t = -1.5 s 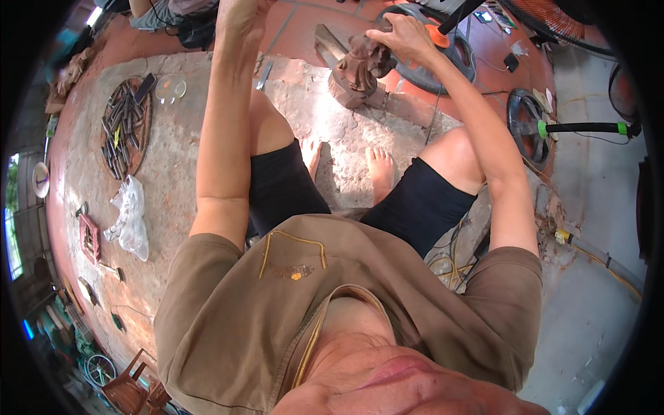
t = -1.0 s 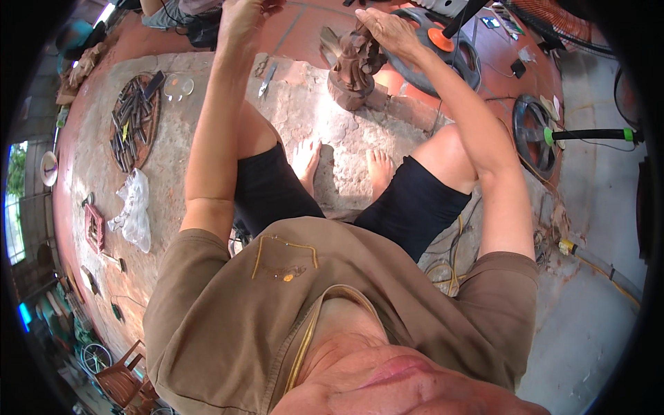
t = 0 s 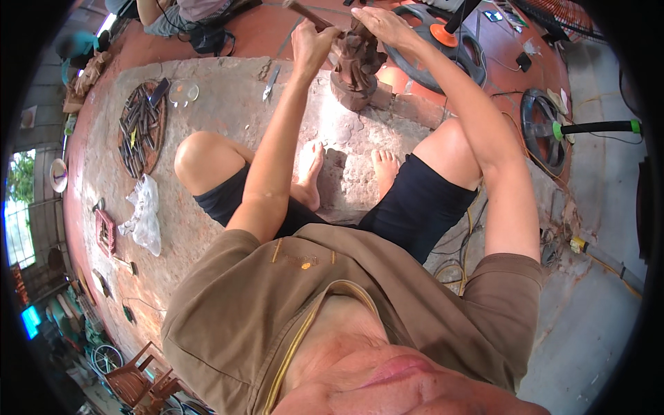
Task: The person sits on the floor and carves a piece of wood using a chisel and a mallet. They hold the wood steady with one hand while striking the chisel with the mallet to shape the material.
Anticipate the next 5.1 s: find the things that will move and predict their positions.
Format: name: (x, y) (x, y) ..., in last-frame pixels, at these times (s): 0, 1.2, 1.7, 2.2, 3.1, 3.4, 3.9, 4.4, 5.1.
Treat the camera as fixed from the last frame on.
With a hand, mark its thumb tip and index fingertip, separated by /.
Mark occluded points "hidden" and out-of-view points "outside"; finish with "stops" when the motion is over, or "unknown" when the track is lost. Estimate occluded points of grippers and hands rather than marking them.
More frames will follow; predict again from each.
carved dark wooden statue: (357, 60) (359, 58) (366, 46) (368, 43) (366, 44) stops
wooden-handled carving chisel: (314, 19) (305, 62) (325, 59) (332, 50) (330, 58) (329, 69) (327, 66) (328, 64) (341, 68)
left hand: (339, 27)/(333, 25) (332, 52)/(329, 53) (347, 55)/(344, 56) (358, 48)/(355, 49) (359, 54)/(358, 55) (358, 63)/(354, 64) (355, 58)/(356, 57) (355, 56)/(352, 56) (358, 73)/(352, 76)
right hand: (352, 13)/(365, 22) (365, 11)/(357, 8) (367, 5)/(369, 12) (366, 4)/(364, 11) (366, 3)/(367, 15) (369, 3)/(369, 12) (365, 4)/(365, 11) stops

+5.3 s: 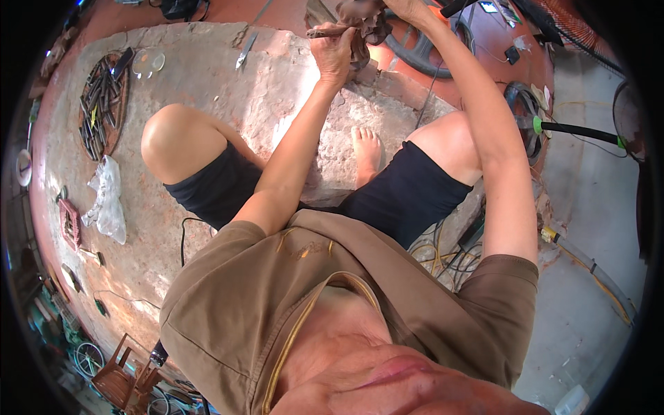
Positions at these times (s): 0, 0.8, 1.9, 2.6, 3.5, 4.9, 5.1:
wooden-handled carving chisel: (331, 32) (323, 40) (307, 41) (306, 30) (300, 22) (309, 18) (317, 19)
left hand: (351, 32)/(345, 32) (347, 38)/(341, 41) (335, 39)/(329, 42) (337, 25)/(334, 25) (330, 20)/(330, 22) (337, 15)/(336, 16) (338, 18)/(337, 19)

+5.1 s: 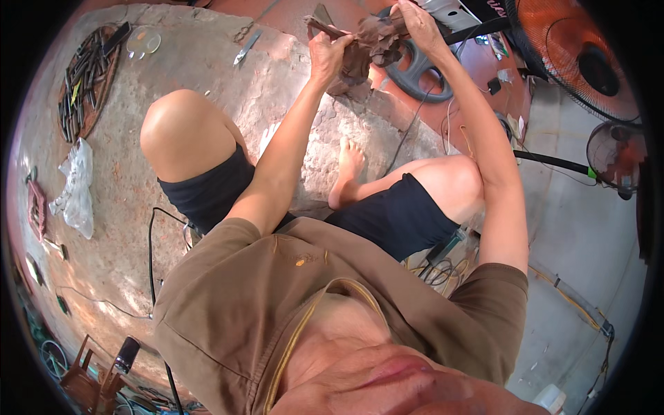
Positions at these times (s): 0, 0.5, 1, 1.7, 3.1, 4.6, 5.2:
carved dark wooden statue: (375, 41) (372, 44) (371, 43) (366, 47) (381, 47) (393, 52) (402, 56)
wooden-handled carving chisel: (330, 29) (315, 29) (320, 29) (305, 29) (333, 42) (340, 55) (332, 53)
left hand: (351, 32)/(349, 33) (345, 32)/(342, 34) (346, 32)/(343, 34) (339, 37)/(334, 39) (349, 47)/(341, 44) (358, 58)/(349, 56) (347, 55)/(345, 52)
right hand: (405, 7)/(397, 14) (403, 5)/(395, 14) (401, 4)/(393, 13) (415, 16)/(408, 20) (422, 12)/(413, 23) (445, 26)/(431, 34) (459, 36)/(442, 40)

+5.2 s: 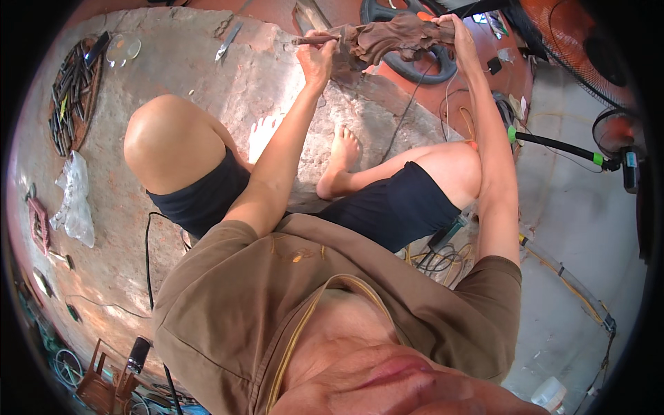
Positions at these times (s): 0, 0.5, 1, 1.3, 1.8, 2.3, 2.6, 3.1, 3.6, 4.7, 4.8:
carved dark wooden statue: (392, 38) (396, 38) (386, 36) (385, 35) (375, 27) (355, 27) (350, 28) stops
wooden-handled carving chisel: (316, 39) (335, 32) (327, 31) (338, 36) (327, 33) (313, 37) (310, 35) (304, 39) stops
left hand: (334, 40)/(331, 37) (348, 34)/(343, 31) (346, 38)/(340, 39) (347, 41)/(339, 41) (338, 38)/(333, 37) (327, 38)/(325, 37) (324, 39)/(321, 40) (322, 38)/(319, 37) (322, 39)/(320, 39) (321, 39)/(316, 39) (312, 38)/(305, 40)
right hand: (454, 15)/(435, 20) (457, 16)/(440, 20) (442, 5)/(427, 15) outside/(423, 8) outside outside outside stops

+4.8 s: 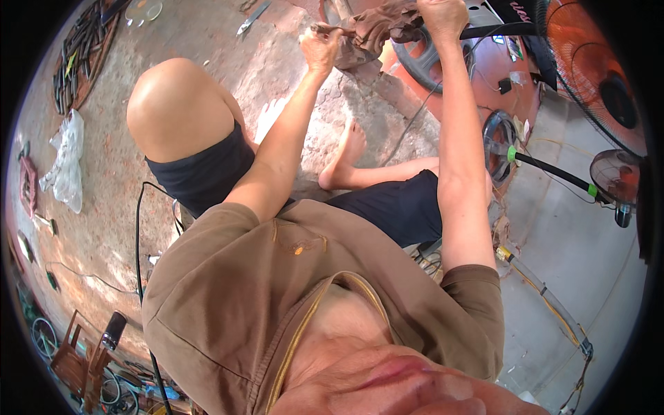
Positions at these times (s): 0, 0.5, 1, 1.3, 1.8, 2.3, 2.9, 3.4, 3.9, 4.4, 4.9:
wooden-handled carving chisel: (331, 29) (335, 21) (325, 21) (335, 25) (335, 24) (337, 22) (324, 12) (327, 7) (320, 10) (322, 13) (329, 13)
left hand: (341, 29)/(333, 30) (351, 28)/(345, 28) (341, 28)/(336, 26) (347, 38)/(340, 34) (351, 41)/(339, 39) (349, 35)/(337, 35) (346, 16)/(337, 19) (344, 13)/(335, 19) (345, 17)/(340, 21) stops

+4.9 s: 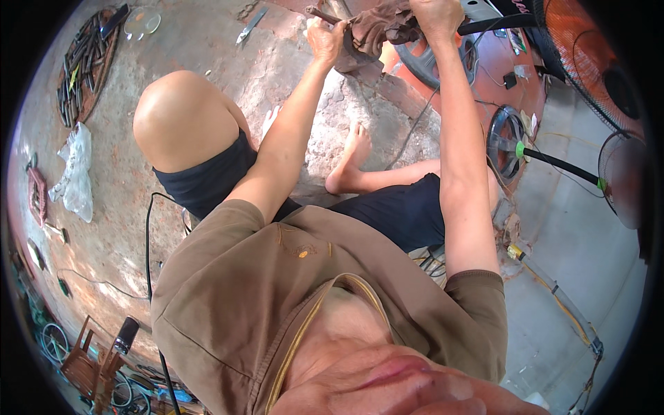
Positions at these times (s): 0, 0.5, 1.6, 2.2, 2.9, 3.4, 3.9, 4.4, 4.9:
wooden-handled carving chisel: (328, 18) (328, 14) (312, 12) (316, 13) (331, 27) (332, 9) (333, 12) (334, 13) (342, 16)
left hand: (347, 25)/(335, 24) (354, 26)/(338, 28) (334, 18)/(326, 21) (340, 16)/(333, 20) (348, 34)/(340, 32) (348, 21)/(343, 24) (352, 25)/(342, 26) (352, 26)/(344, 29) (357, 29)/(346, 28)

